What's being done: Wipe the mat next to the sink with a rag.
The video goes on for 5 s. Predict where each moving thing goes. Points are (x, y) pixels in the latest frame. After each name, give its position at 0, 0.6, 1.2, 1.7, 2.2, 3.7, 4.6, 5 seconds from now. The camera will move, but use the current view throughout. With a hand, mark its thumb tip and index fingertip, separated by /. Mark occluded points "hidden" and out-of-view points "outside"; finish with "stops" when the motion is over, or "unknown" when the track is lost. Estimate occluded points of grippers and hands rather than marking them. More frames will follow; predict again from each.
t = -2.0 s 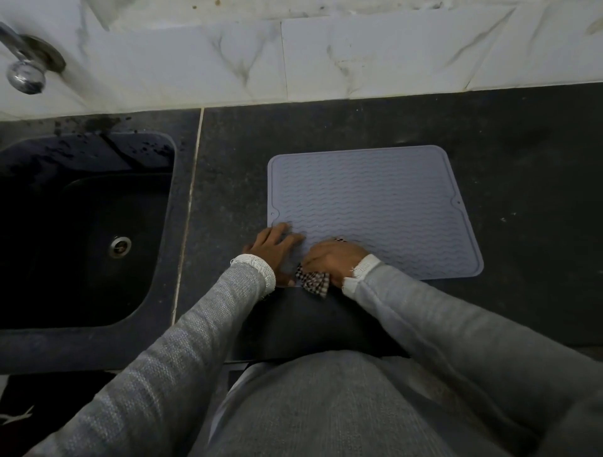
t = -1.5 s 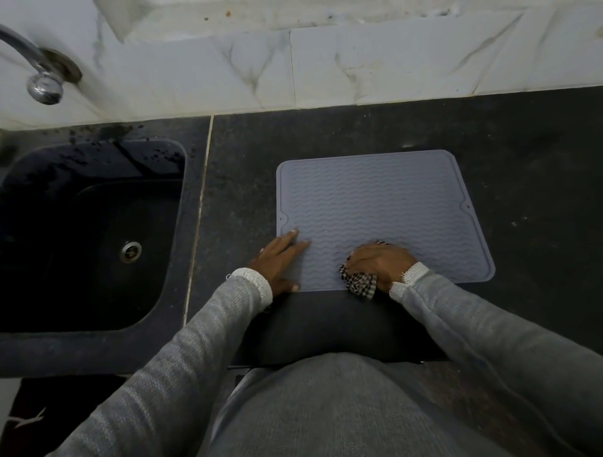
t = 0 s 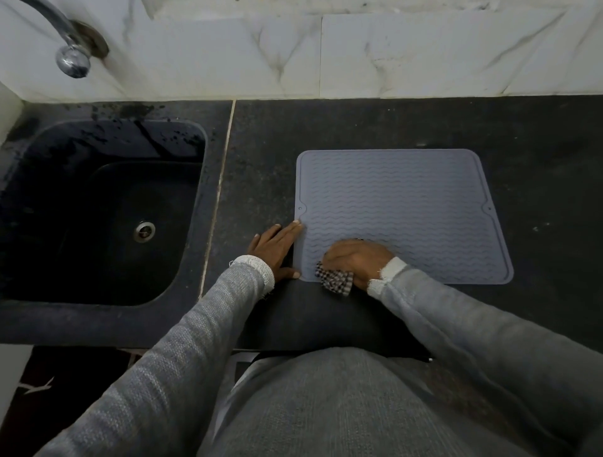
black and white checkered rag: (336, 278) (353, 280) (431, 250) (475, 208) (468, 163) (460, 174) (474, 223) (476, 227)
left hand: (298, 273)/(300, 221) (299, 272)/(299, 221) (346, 253)/(343, 216) (432, 229)/(436, 177) (441, 222)/(445, 158) (441, 222)/(445, 163) (440, 222)/(445, 163) (443, 219)/(465, 171)
right hand: (336, 274)/(325, 267) (356, 278)/(342, 274) (443, 240)/(422, 235) (490, 214)/(471, 199) (474, 170)/(465, 152) (462, 173)/(458, 163) (485, 231)/(475, 213) (485, 234)/(473, 215)

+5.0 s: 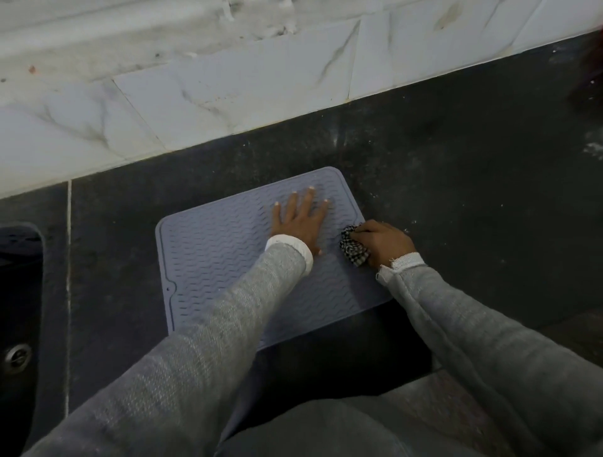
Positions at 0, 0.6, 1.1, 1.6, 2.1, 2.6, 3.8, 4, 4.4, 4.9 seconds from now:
black and white checkered rag: (354, 246) (346, 241) (349, 240) (367, 281) (361, 285) (364, 291) (184, 250) (169, 234) (166, 233) (168, 255)
left hand: (321, 249)/(324, 196) (341, 290)/(334, 232) (341, 290)/(333, 232) (340, 290)/(333, 231) (339, 290)/(333, 231) (340, 288)/(331, 232) (146, 279)/(127, 237) (150, 267)/(128, 217) (168, 268)/(144, 204) (166, 265)/(148, 208)
right hand: (363, 251)/(349, 235) (349, 244)/(347, 233) (356, 247)/(347, 230) (370, 284)/(360, 265) (368, 292)/(359, 271) (373, 301)/(361, 283) (192, 255)/(188, 248) (173, 242)/(175, 235) (172, 233)/(168, 221) (167, 248)/(165, 241)

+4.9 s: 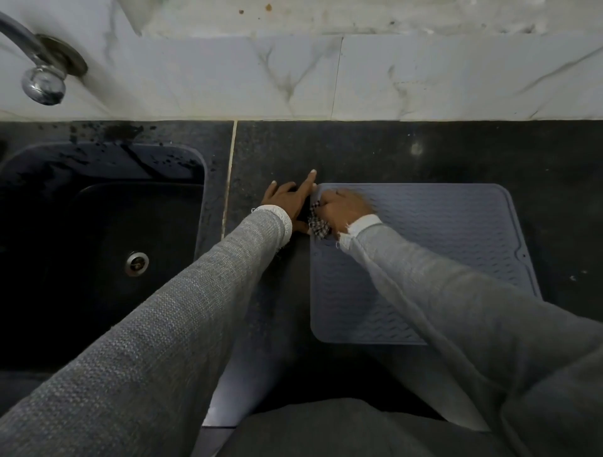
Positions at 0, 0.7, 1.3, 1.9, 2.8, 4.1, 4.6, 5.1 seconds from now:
black and white checkered rag: (319, 221) (321, 247) (322, 271) (327, 316) (328, 338) (396, 342) (388, 318) (339, 257)
left hand: (312, 231)/(312, 171) (307, 225)/(319, 187) (309, 225)/(320, 192) (311, 245)/(320, 210) (316, 294)/(320, 252) (325, 314)/(321, 253) (326, 312)/(318, 253) (298, 299)/(266, 256)
right hand: (324, 216)/(317, 207) (325, 249)/(318, 230) (329, 284)/(323, 265) (332, 338)/(321, 307) (332, 336)/(313, 324) (402, 347)/(383, 335) (391, 324)/(376, 306) (337, 265)/(331, 254)

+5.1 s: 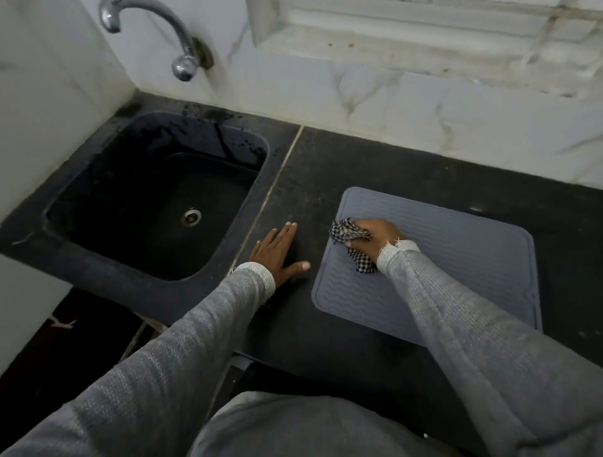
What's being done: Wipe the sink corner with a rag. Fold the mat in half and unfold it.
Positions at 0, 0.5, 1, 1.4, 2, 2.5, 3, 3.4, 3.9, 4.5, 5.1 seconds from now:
black and white checkered rag: (351, 239) (262, 212) (183, 172) (158, 135) (135, 100) (140, 110) (135, 108) (139, 103) stops
left hand: (308, 262)/(293, 222) (224, 235)/(205, 202) (140, 192)/(121, 167) (116, 156)/(96, 132) (115, 130)/(97, 100) (120, 136)/(106, 111) (125, 143)/(107, 114) (125, 144)/(106, 114) (202, 168)/(182, 131) (367, 221)/(354, 177) (390, 254)/(380, 212)
right hand: (348, 244)/(345, 235) (240, 207)/(251, 209) (170, 167)/(164, 163) (149, 134)/(142, 128) (138, 98)/(122, 90) (132, 123)/(126, 105) (120, 121)/(122, 98) (129, 120)/(136, 98) (208, 133)/(221, 112) (398, 195)/(415, 172) (493, 254)/(514, 236)

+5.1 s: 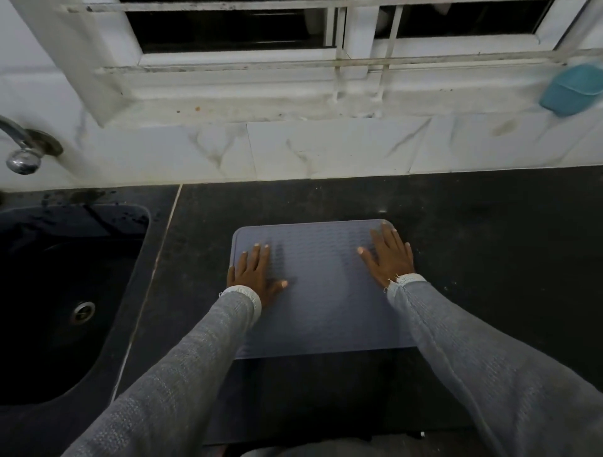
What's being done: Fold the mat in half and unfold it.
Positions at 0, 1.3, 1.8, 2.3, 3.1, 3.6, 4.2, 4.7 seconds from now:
grey ribbed silicone mat: (320, 285) (322, 285) (321, 288) (322, 288) (323, 287) (311, 272) (186, 260) (179, 271)
left hand: (283, 279)/(264, 244) (249, 261)/(249, 262) (308, 242)/(309, 244) (312, 248)/(313, 248) (312, 255)/(318, 253) (262, 217)/(268, 204) (139, 227)/(149, 227) (138, 241)/(147, 240)
right hand: (361, 249)/(373, 228) (384, 253)/(383, 240) (318, 241)/(320, 232) (317, 246)/(320, 236) (314, 259)/(317, 239) (305, 234)/(292, 221) (181, 230)/(169, 217) (178, 246)/(166, 236)

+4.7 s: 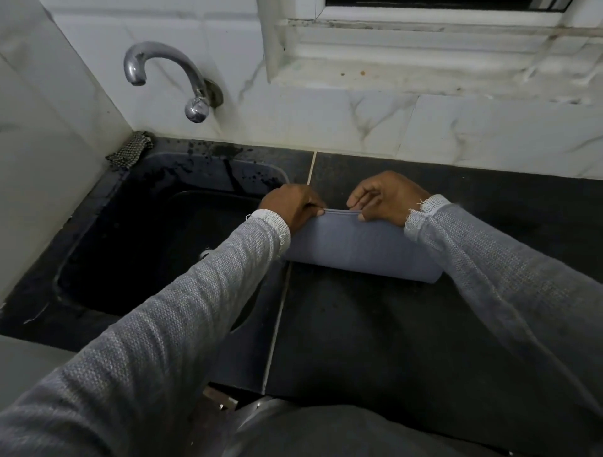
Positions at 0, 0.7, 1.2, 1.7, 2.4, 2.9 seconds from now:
grey ribbed silicone mat: (358, 245) (359, 248) (352, 260) stops
left hand: (320, 208)/(324, 207) (304, 288)/(313, 286) (324, 317)/(325, 281) (344, 334)/(335, 270) (343, 314)/(329, 257) (340, 312)/(325, 257)
right hand: (362, 220)/(351, 207) (361, 180)/(352, 179) (372, 223)/(377, 208) (377, 259)/(395, 235) (369, 266)/(388, 237) (367, 269)/(386, 241)

